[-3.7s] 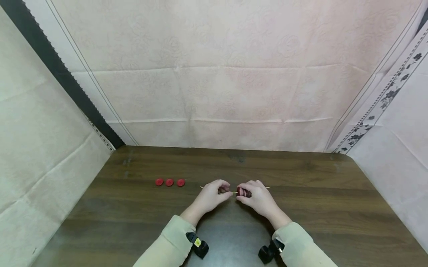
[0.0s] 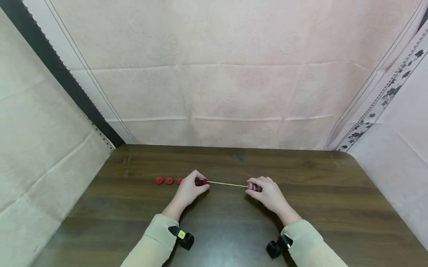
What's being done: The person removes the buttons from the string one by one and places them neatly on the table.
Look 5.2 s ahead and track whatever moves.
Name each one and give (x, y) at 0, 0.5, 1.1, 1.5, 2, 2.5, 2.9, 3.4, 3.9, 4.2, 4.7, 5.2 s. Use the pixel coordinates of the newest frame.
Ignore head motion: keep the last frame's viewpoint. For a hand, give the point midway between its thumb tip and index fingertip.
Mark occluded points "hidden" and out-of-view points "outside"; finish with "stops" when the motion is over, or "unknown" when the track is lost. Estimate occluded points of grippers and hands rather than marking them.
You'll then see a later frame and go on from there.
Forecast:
yellow string with threaded buttons: (252, 187) (252, 188) (252, 188) (251, 188) (251, 188) (251, 189) (251, 189) (248, 190) (246, 192) stops
dark red button: (205, 181) (199, 181) (193, 182) stops
left hand: (205, 183) (200, 181) (194, 182) (193, 182) (193, 182) (194, 181) (207, 181) (224, 187) (232, 189) (235, 190) stops
right hand: (245, 188) (245, 189) (244, 189) (244, 189) (244, 191) (244, 192) (243, 193) (242, 195) (239, 195) (236, 195) stops

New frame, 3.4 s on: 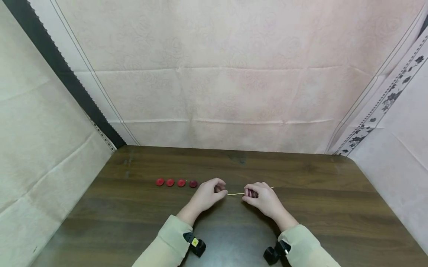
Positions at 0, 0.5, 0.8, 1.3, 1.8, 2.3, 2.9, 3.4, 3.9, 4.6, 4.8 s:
pale pink button: hidden hidden hidden (239, 193) (238, 192) (236, 192) (228, 191) (223, 189) (215, 187) (205, 185) (202, 184)
left hand: (225, 189) (233, 192) (236, 192) (237, 194) (237, 194) (236, 193) (229, 192) (223, 190) (215, 187) (205, 186) (202, 185)

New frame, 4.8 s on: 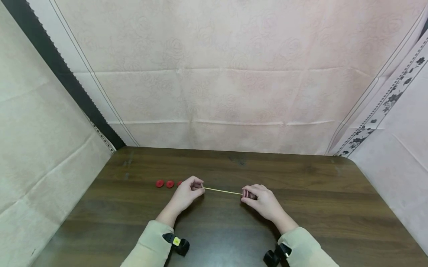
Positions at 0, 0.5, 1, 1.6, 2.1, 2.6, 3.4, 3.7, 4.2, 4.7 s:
pale pink button: (202, 185) (193, 186) (181, 185) (164, 191) (158, 192) (157, 192) hidden hidden (156, 193) (156, 193)
left hand: (202, 186) (193, 187) (180, 188) (163, 191) (157, 193) (155, 192) (168, 186) (182, 186) (206, 189) (220, 192)

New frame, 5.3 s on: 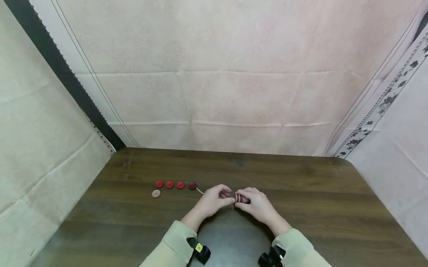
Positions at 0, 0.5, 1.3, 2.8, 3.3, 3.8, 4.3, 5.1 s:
pale pink button: (236, 198) (235, 197) (229, 194) (208, 189) (203, 187) (197, 187) (189, 188) (173, 190)
left hand: (232, 196) (234, 196) (229, 194) (208, 189) (203, 187) (197, 186) (189, 189) (174, 192)

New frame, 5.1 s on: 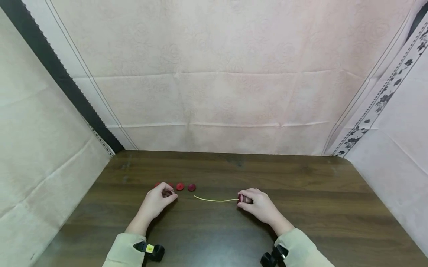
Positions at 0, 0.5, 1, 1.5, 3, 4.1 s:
pale pink button: (173, 192) (168, 195) (165, 196) stops
left hand: (174, 194) (168, 196) (166, 198) (165, 198) (157, 194) (173, 192)

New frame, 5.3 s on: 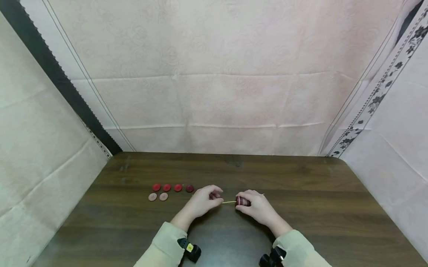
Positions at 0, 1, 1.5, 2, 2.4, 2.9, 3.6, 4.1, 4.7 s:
dark red button: (237, 201) (235, 201) (235, 201) (234, 201) (232, 201) (229, 199) (221, 196) (216, 195) (210, 194)
left hand: (221, 196) (231, 201) (234, 202) (234, 203) (233, 203) (230, 200) (223, 197) (218, 195) (213, 194)

